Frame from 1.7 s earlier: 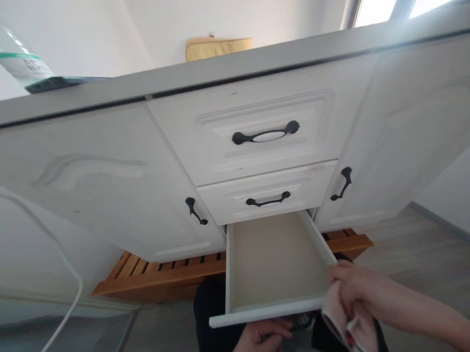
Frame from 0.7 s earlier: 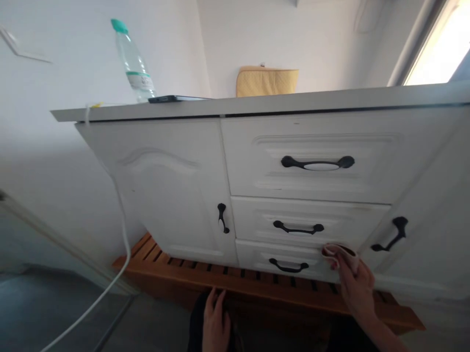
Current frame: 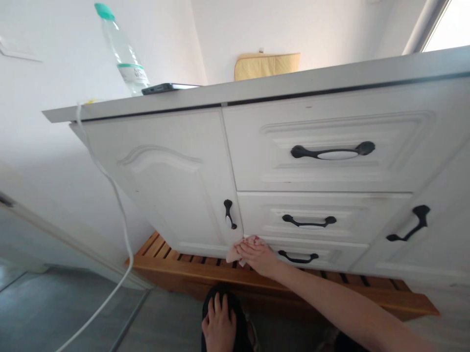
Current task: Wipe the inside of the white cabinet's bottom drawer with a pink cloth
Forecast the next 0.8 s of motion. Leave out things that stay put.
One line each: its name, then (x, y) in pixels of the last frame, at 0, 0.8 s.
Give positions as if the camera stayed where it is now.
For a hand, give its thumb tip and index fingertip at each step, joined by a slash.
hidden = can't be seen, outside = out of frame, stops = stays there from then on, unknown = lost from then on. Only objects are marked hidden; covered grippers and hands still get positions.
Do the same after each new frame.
pink cloth: (241, 251) (302, 261)
right hand: (246, 258)/(232, 251) (316, 269)/(307, 266)

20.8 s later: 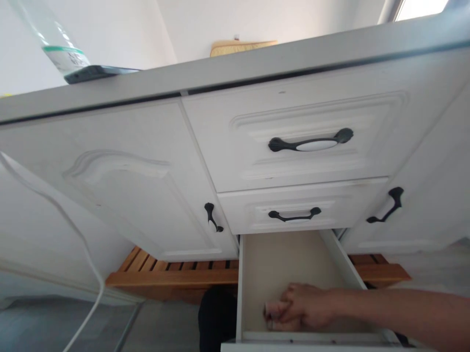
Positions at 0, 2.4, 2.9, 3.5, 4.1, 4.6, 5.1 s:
pink cloth: (279, 315) (217, 326) outside (420, 299) (327, 239) (220, 251) (291, 246)
white drawer with black handle: (297, 288) (296, 289) (295, 274) (293, 258) (289, 246) stops
right hand: (295, 317)/(279, 313) (239, 337)/(213, 343) outside (432, 322)/(416, 295) (330, 244)/(322, 242) (228, 256)/(216, 250) (303, 253)/(290, 251)

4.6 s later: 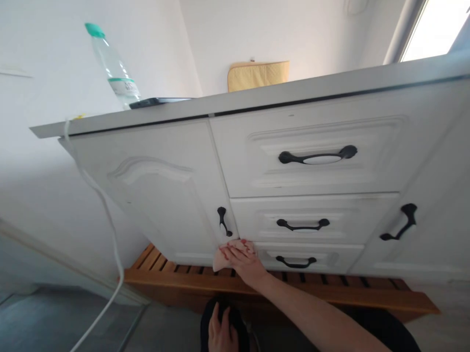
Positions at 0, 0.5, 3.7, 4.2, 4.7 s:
pink cloth: (228, 256) (298, 258) (302, 302) (300, 326) (307, 319)
left hand: (223, 326)/(225, 310) (225, 323)/(227, 310) (316, 325)/(300, 300) (292, 309)/(293, 306) (307, 346)/(300, 309)
right hand: (234, 262)/(223, 254) (311, 266)/(297, 264) (312, 341)/(307, 298) (318, 340)/(314, 306) (316, 330)/(307, 309)

